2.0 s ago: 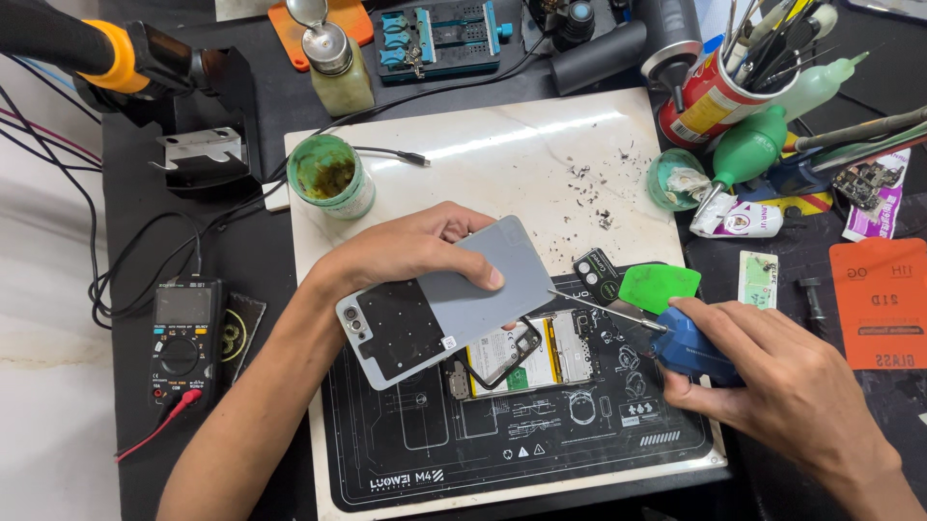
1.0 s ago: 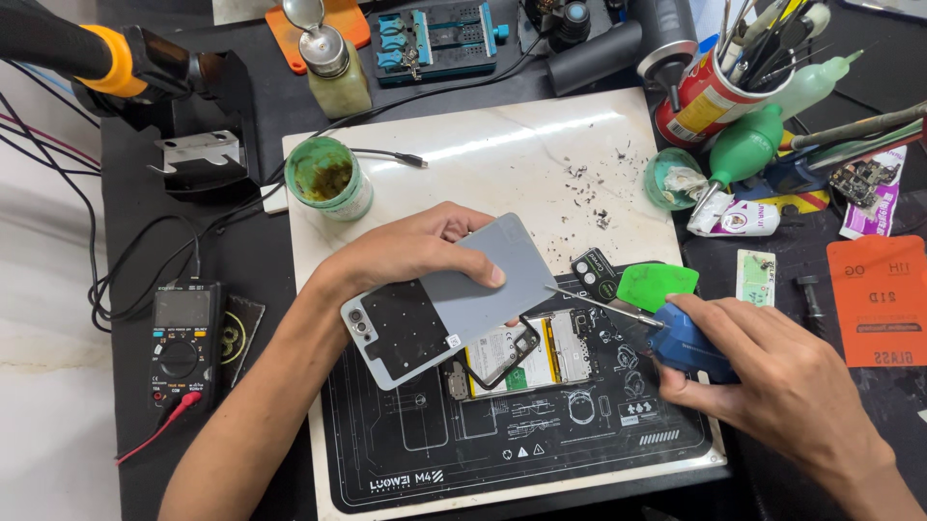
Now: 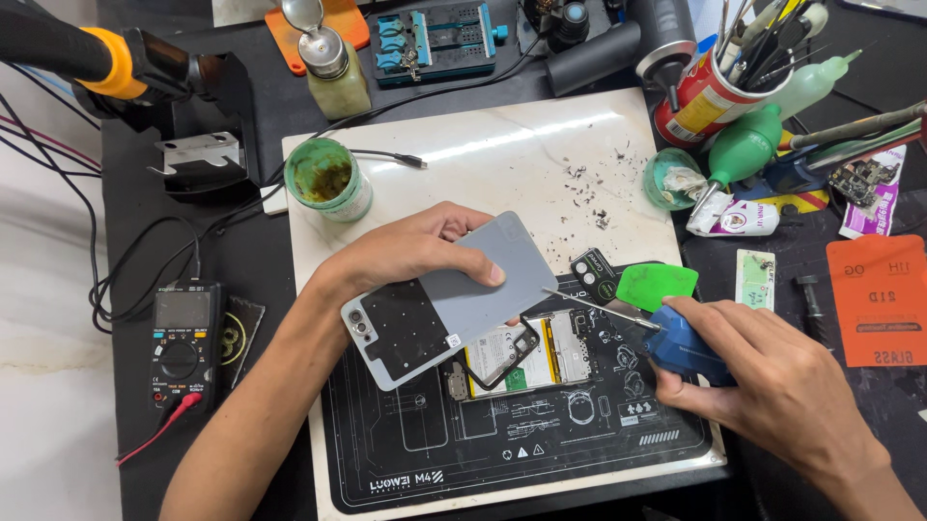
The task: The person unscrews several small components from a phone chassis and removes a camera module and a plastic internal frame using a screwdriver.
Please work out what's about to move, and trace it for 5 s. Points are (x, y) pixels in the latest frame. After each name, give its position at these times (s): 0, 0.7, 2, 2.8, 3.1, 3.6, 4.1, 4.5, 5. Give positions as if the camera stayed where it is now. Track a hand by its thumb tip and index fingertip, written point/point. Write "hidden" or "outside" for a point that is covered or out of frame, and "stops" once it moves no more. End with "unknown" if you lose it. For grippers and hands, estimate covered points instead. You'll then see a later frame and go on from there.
gray phone back cover: (449, 301) (449, 301) (502, 389) (509, 268) (488, 305) (480, 316) stops
blue electric screwdriver-like tool: (690, 347) (690, 348) (660, 394) (635, 403) (700, 330) (694, 327) (691, 335) stops
left hand: (494, 281)/(517, 272) (496, 281)/(516, 272) (559, 394)/(573, 379) (499, 210)/(508, 191) (523, 253)/(535, 229) (531, 268)/(541, 260) (524, 271)/(533, 266) stops
right hand: (663, 377)/(675, 302) (665, 379)/(678, 304) (663, 417)/(606, 365) (629, 444)/(593, 372) (671, 359)/(671, 289) (660, 351)/(682, 277) (661, 361)/(679, 288) (661, 364)/(683, 290) (663, 367)/(683, 296)

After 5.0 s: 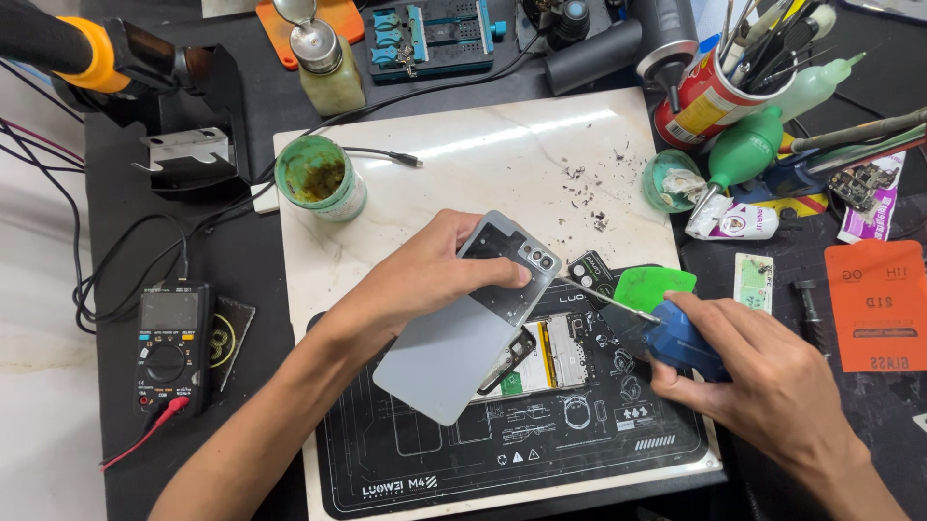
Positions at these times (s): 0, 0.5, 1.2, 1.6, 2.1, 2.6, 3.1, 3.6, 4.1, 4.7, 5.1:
blue electric screwdriver-like tool: (688, 342) (690, 340) (689, 341) (689, 345) (676, 351) (674, 345) (675, 347) (676, 345) (675, 348) (661, 357) (647, 368)
left hand: (522, 278)/(530, 274) (521, 281)/(526, 276) (518, 292)/(525, 285) (519, 293)/(524, 287) (513, 279)/(521, 273) (522, 273)/(532, 267) (524, 271)/(532, 266) (521, 269)/(528, 262) (518, 268)/(525, 261) (518, 260)/(524, 254) (518, 249)/(521, 246)
right hand: (658, 371)/(679, 299) (656, 376)/(680, 296) (660, 372)/(679, 297) (655, 376)/(677, 298) (647, 381)/(661, 307) (644, 367)/(665, 301) (641, 369)/(665, 302) (643, 368)/(668, 301) (646, 371)/(667, 303) (630, 383)/(653, 316) (619, 394)/(633, 325)

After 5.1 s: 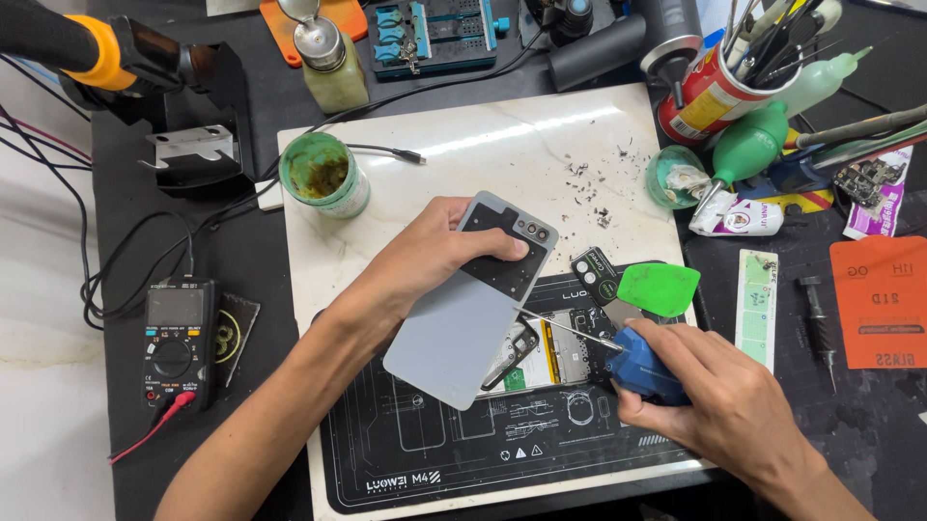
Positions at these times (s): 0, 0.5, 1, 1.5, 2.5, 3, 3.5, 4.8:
left hand: (521, 248)/(524, 245) (524, 259)/(529, 261) (524, 261)/(525, 264) (522, 260)/(526, 263) (522, 260)/(526, 262) (524, 256)/(526, 260) (520, 258)/(521, 260) (518, 253)/(521, 250)

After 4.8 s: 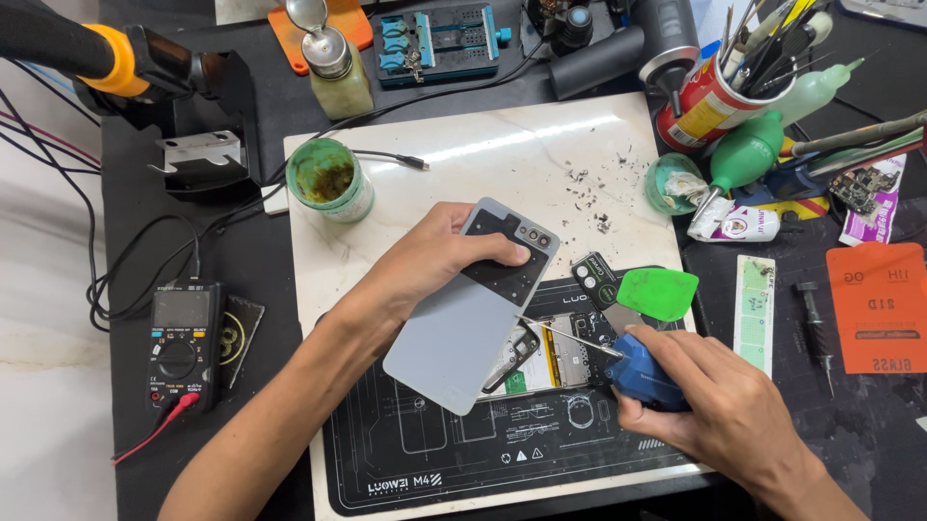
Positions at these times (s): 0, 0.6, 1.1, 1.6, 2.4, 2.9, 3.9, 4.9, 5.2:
gray phone back cover: (472, 305) (471, 297) (481, 287) (518, 236) (529, 242) (529, 241) (540, 246) (526, 231) (525, 228)
blue electric screwdriver-like tool: (649, 373) (639, 383) (668, 362) (691, 342) (675, 356) (670, 361) (672, 357) (667, 358) (664, 364)
left hand: (521, 255)/(523, 252) (516, 246)/(518, 246) (506, 236)/(511, 218) (532, 243)/(521, 174) (540, 257)/(536, 171) (537, 256)/(536, 171) (547, 256)/(555, 180) (535, 248)/(535, 162) (531, 246)/(531, 161)
right hand: (624, 400)/(634, 331) (616, 406)/(626, 338) (637, 382)/(650, 312) (655, 363)/(676, 290) (644, 377)/(663, 309) (638, 384)/(657, 319) (637, 375)/(661, 311) (636, 382)/(658, 316) (635, 387)/(656, 322)

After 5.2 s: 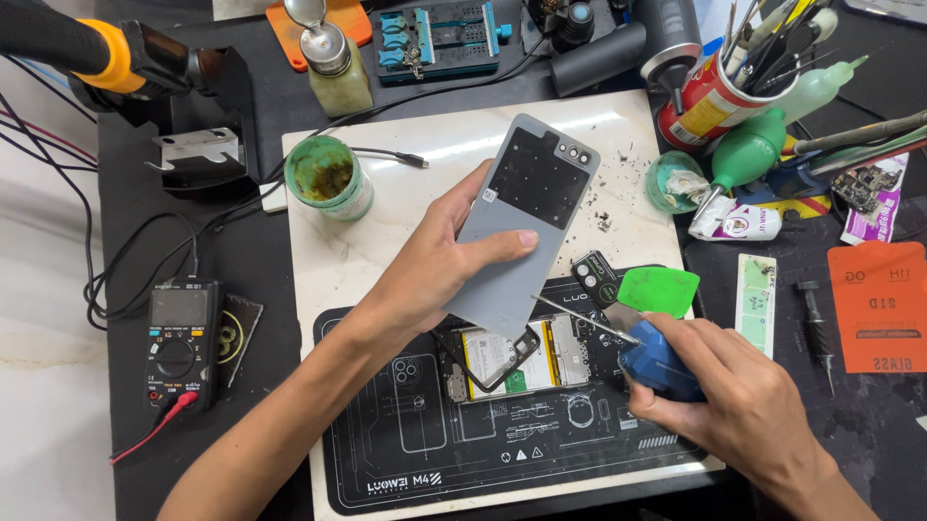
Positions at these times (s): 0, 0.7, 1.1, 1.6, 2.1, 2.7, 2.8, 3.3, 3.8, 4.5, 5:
gray phone back cover: (524, 226) (523, 228) (513, 222) (507, 219) (486, 208) (480, 193) (482, 196) (490, 196) (502, 203) (531, 206) (531, 206)
blue electric screwdriver-like tool: (663, 362) (662, 363) (652, 371) (646, 377) (641, 383) (675, 350) (673, 349) (710, 325) (726, 337) (689, 358) (675, 362)
left hand: (531, 244)/(531, 159) (532, 244)/(532, 159) (526, 233)/(522, 158) (525, 225)/(521, 160) (506, 206)/(483, 151) (523, 241)/(455, 150) (525, 244)/(452, 154) (523, 239)/(464, 144) (484, 198)/(468, 139) (555, 268)/(562, 216) (562, 270)/(561, 232)
right hand: (634, 385)/(655, 320) (636, 387)/(653, 321) (625, 395)/(639, 328) (626, 397)/(633, 329) (617, 404)/(623, 339) (638, 363)/(665, 307) (636, 363)/(666, 307) (676, 341)/(692, 291) (696, 335)/(694, 288) (661, 373)/(650, 322) (643, 392)/(630, 329)

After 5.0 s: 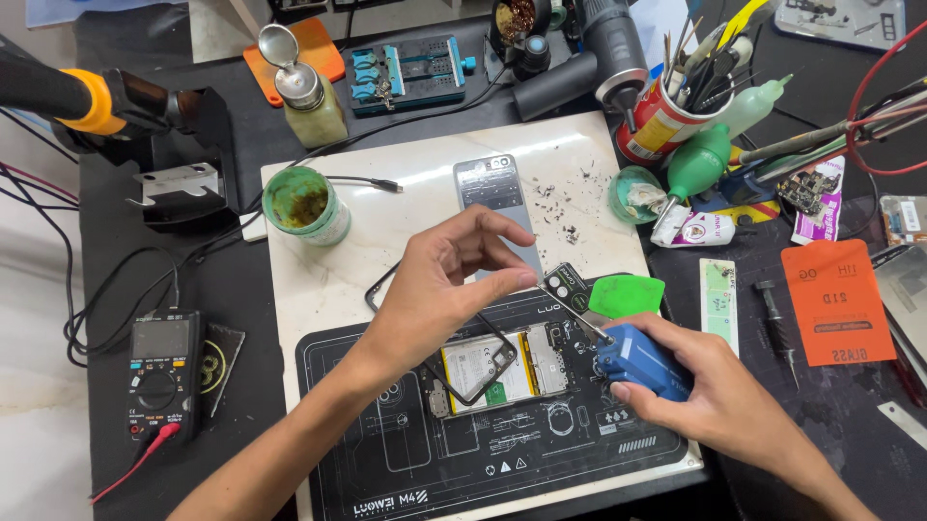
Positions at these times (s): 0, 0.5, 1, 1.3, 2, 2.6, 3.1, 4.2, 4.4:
blue electric screwdriver-like tool: (646, 365) (651, 363) (665, 358) (656, 363) (691, 342) (689, 339) (691, 349) (782, 312) (719, 317)
left hand: (531, 281)/(530, 245) (523, 281)/(524, 241) (526, 289)/(530, 242) (550, 324)/(557, 277) (555, 338)/(567, 291) (570, 339)/(578, 275) (570, 335)/(583, 290) (512, 297)/(542, 264) (541, 293)/(565, 256)
right hand: (618, 396)/(603, 335) (620, 393)/(612, 331) (634, 387)/(629, 318) (623, 399)/(620, 326) (678, 376)/(659, 301) (660, 372)/(653, 299) (671, 383)/(653, 315) (740, 338)/(737, 270) (691, 348)/(686, 281)

